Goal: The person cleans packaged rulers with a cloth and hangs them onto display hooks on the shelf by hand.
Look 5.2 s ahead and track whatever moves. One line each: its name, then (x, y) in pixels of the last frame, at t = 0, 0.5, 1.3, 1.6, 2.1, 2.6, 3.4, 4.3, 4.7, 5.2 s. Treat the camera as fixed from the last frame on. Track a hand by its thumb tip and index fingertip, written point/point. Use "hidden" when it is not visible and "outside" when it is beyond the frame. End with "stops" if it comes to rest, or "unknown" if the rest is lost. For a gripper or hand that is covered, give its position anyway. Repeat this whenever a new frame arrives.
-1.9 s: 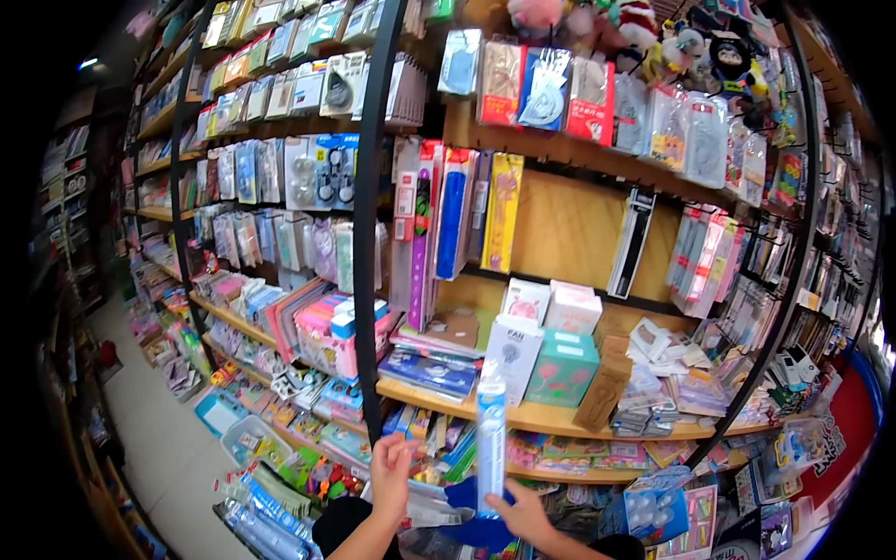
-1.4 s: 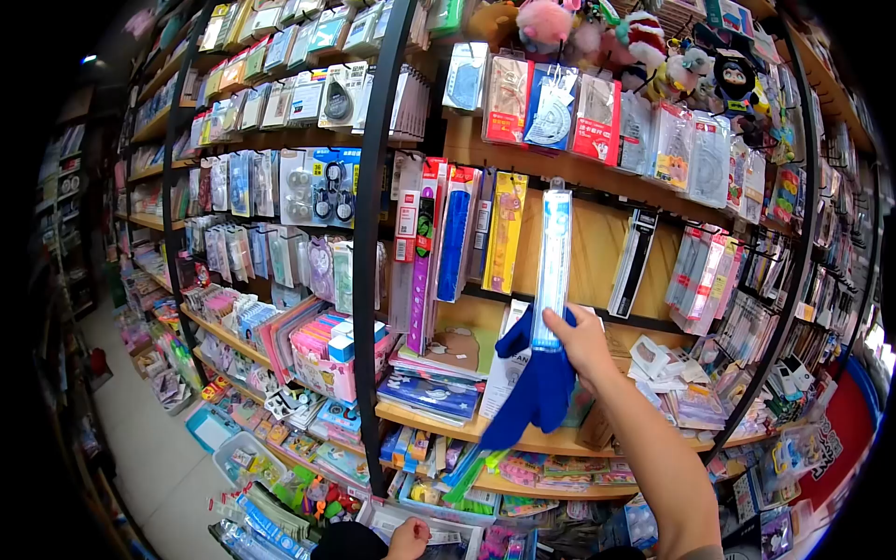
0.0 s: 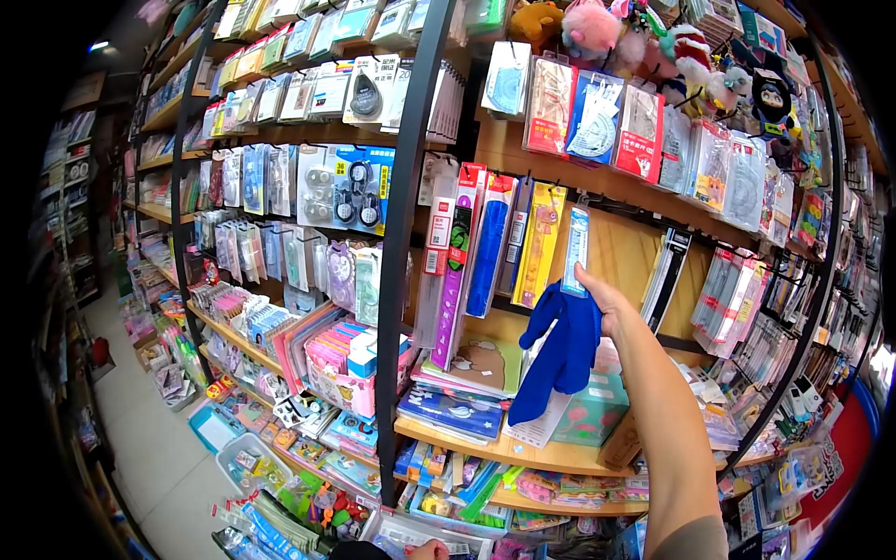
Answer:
blue cleaning cloth: (563, 343) (607, 400) (597, 286) (588, 276) (583, 274) (584, 275) (620, 466) outside outside outside
left hand: (442, 549)/(441, 549) (452, 552)/(451, 551) (450, 548)/(447, 548) (451, 547)/(448, 548) (453, 546)/(448, 546) (453, 547)/(450, 548) (445, 553)/(446, 554) outside outside outside
right hand: (577, 264)/(559, 287) (596, 322)/(586, 345) (593, 194)/(604, 205) (595, 194)/(601, 203) (591, 192)/(598, 203) (589, 194)/(596, 204) (682, 404)/(657, 399) (478, 559)/(482, 550) (426, 559)/(427, 548) (419, 556)/(419, 546)

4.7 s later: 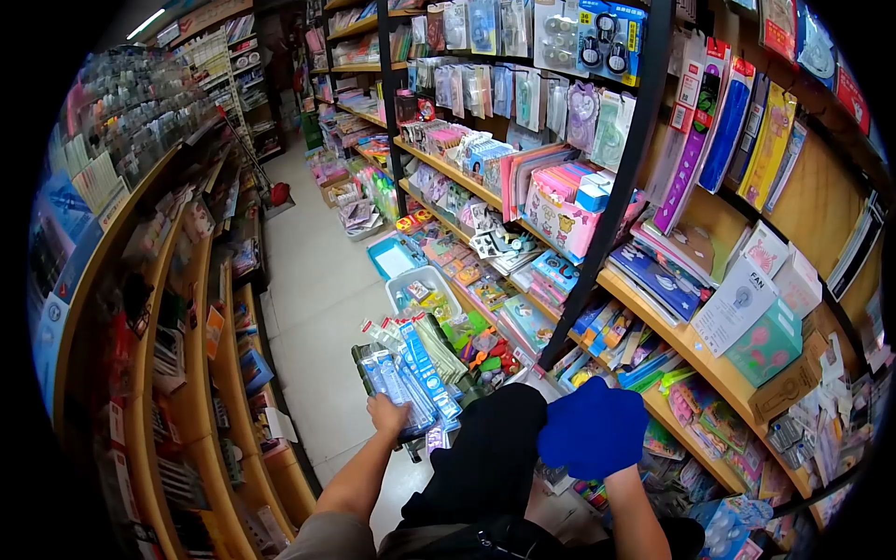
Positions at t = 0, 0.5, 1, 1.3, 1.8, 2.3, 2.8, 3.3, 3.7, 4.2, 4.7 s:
blue cleaning cloth: (594, 430) (590, 427) (595, 433) (648, 413) (694, 420) (631, 436) (591, 483) (603, 472) (610, 490) (600, 463) (570, 400)
bunch of clear-blue packaged rulers: (398, 388) (415, 378) (623, 393) (595, 456) (608, 448) (599, 489) (571, 408) (586, 378) (440, 349) (393, 381) (389, 385)
left hand: (407, 406)/(387, 402) (410, 396)/(406, 392) (567, 450)/(571, 442) (582, 462)/(584, 454) (571, 472)/(573, 466) (581, 419)/(582, 418) (547, 346)/(574, 356) (593, 406)/(602, 409) (456, 348)/(457, 348) (409, 401)/(385, 398) (391, 401)/(380, 399)
right hand: (577, 418)/(585, 405) (570, 413)/(576, 402) (585, 430)/(593, 418) (649, 401)/(655, 389) (730, 405)/(708, 396) (618, 430)/(627, 409) (579, 471)/(581, 462) (600, 454)/(606, 428) (631, 460)/(620, 453) (628, 427)/(604, 433) (609, 356)/(574, 360)

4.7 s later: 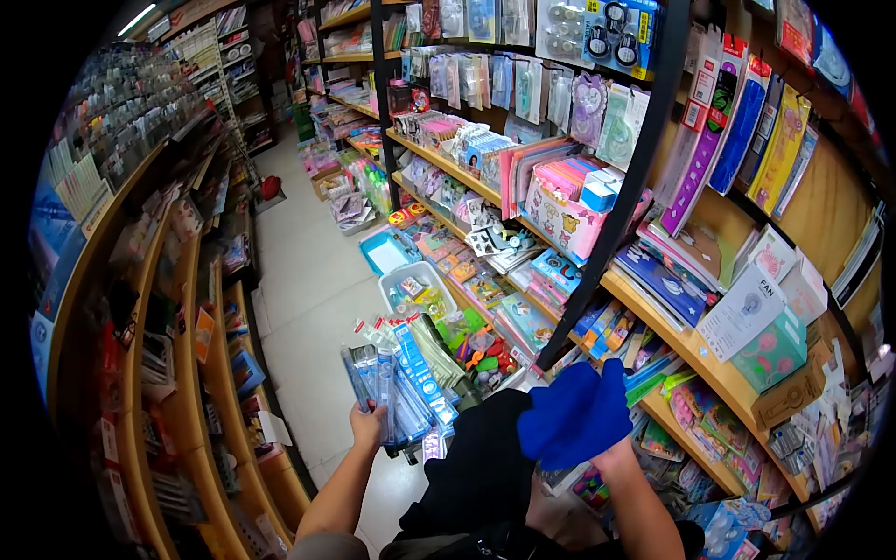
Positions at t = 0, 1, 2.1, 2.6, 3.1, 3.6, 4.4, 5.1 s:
blue cleaning cloth: (575, 416) (599, 430) (607, 508) (552, 537) (488, 511) (488, 416) (538, 468) (550, 508)
bunch of clear-blue packaged rulers: (384, 392) (523, 469) (574, 482) (471, 459) (384, 440) (381, 444) (408, 509) (449, 474)
green folding stool piled with rulers: (403, 385) (403, 385) (403, 385) (403, 385) (403, 385) (406, 387) (448, 452) (461, 476)
left hand: (386, 408)/(374, 406) (540, 505)/(529, 498) (593, 503)/(587, 499) (500, 452)/(494, 444) (393, 430)/(392, 421) (381, 430)/(382, 426) (411, 495)/(414, 491) (459, 465)/(465, 459)
right hand: (618, 369)/(581, 374) (602, 413)/(601, 402) (594, 509)/(590, 494) (544, 541)/(539, 523) (476, 505)/(471, 484) (479, 397)/(480, 394) (535, 448)/(536, 442) (551, 486)/(546, 474)

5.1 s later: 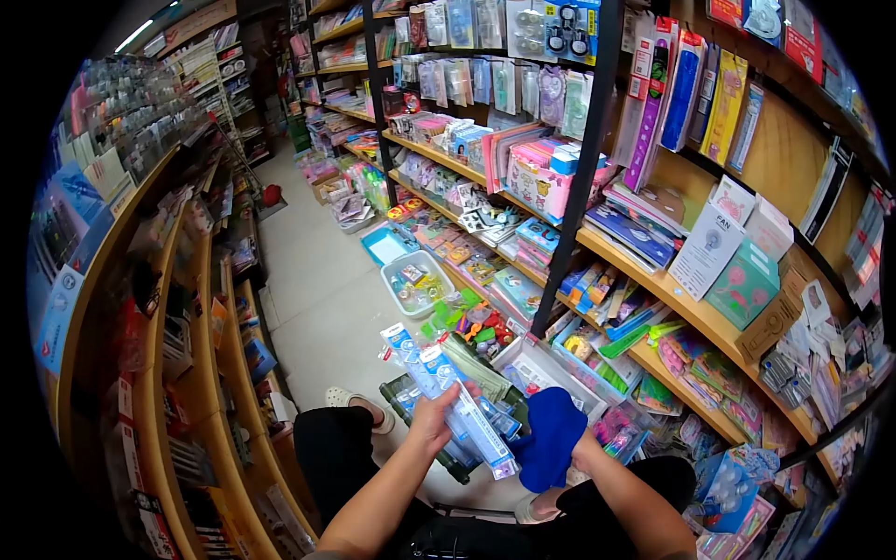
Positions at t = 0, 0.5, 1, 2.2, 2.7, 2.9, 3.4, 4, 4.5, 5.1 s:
blue cleaning cloth: (549, 437) (561, 413) (584, 395) (582, 403) (598, 390) (589, 389) (587, 386) (640, 383) (600, 389) (566, 406)
bunch of clear-blue packaged rulers: (451, 399) (523, 413) (540, 436) (474, 397) (503, 340) (537, 344) (529, 398) (540, 393) (544, 414) (521, 385)
bright blue packaged ruler: (467, 387) (467, 387) (467, 387) (499, 398) (490, 365) (514, 395) (549, 436) (573, 425) (564, 422) (574, 345)
left hand: (459, 387)/(465, 385) (537, 442)/(538, 436) (549, 472)/(546, 477) (470, 393)/(474, 384) (493, 375)/(484, 356) (524, 398)/(512, 383) (551, 450)/(543, 447) (547, 455)/(542, 447) (549, 429)/(564, 436) (544, 418)/(546, 422)
right hand: (546, 411)/(541, 404) (550, 398)/(539, 397) (578, 374)/(577, 366) (610, 360)/(592, 365) (625, 361)/(600, 361) (593, 368)/(579, 365) (593, 368)/(588, 363) (660, 364)/(654, 359) (621, 357)/(602, 365) (552, 408)/(552, 399)

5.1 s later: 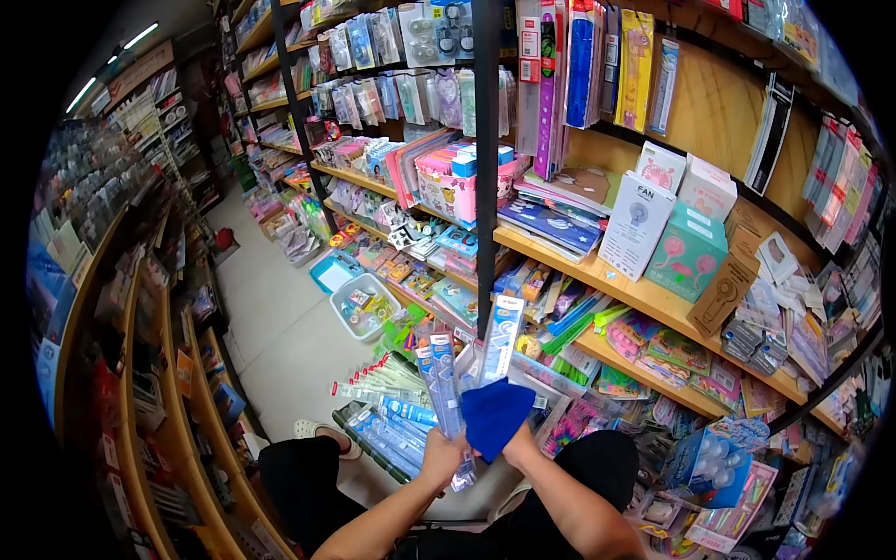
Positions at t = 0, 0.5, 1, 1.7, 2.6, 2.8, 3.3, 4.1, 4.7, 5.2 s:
blue cleaning cloth: (496, 414) (479, 443) (472, 457) (486, 426) (464, 427) (468, 435) (464, 453) (486, 421) (475, 436) (528, 391)
bunch of clear-blue packaged rulers: (444, 399) (441, 363) (402, 376) (388, 431) (414, 473) (399, 463) (380, 403) (435, 426) (438, 417) (461, 430)
bright blue packaged ruler: (500, 350) (452, 358) (414, 378) hidden hidden hidden hidden hidden hidden hidden
bright blue packaged ruler: (406, 410) (406, 410) (406, 410) (406, 410) (398, 410) (403, 415) (386, 406) (448, 377) (467, 375) (464, 442)
left hand: (472, 429)/(477, 433) (462, 388)/(464, 388) (429, 381)/(430, 380) (409, 438)/(409, 431) (434, 502)/(439, 500) (425, 492)/(426, 487) (419, 409)/(412, 401) (465, 455)/(461, 453) (458, 452)/(458, 454) (464, 477)/(459, 481)
right hand: (479, 418)/(481, 408) (460, 428)/(463, 414) (456, 455)/(453, 434) (479, 391)/(476, 392) (469, 425)/(476, 410) (472, 423)/(470, 411) (457, 442)/(455, 438) (484, 406)/(479, 403) (472, 417)/(469, 411) (537, 367)/(532, 363)

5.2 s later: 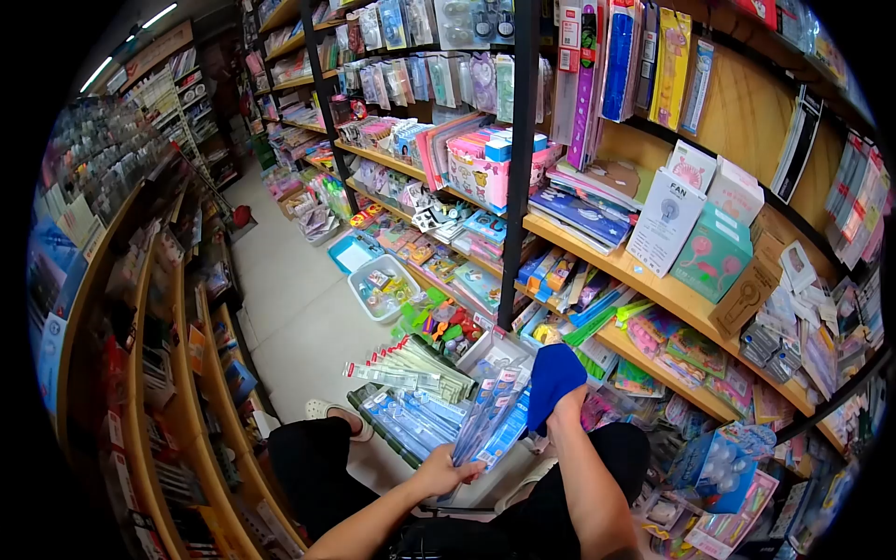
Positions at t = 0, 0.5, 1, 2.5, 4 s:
blue cleaning cloth: (553, 381) (565, 378) (544, 390) (571, 386) (531, 385)
bunch of clear-blue packaged rulers: (483, 417) (455, 424) (462, 420) (500, 414) (426, 436)
bright blue packaged ruler: (507, 430) (505, 398) (509, 389) (520, 434) (439, 432)
left hand: (484, 465)/(478, 469) (466, 459)/(470, 460) (481, 449)/(480, 455) (505, 470)/(506, 464) (434, 482)/(440, 474)
right hand: (563, 357)/(558, 352) (591, 341)/(547, 336) (542, 363)/(535, 365) (586, 360)/(582, 355) (543, 363)/(550, 358)

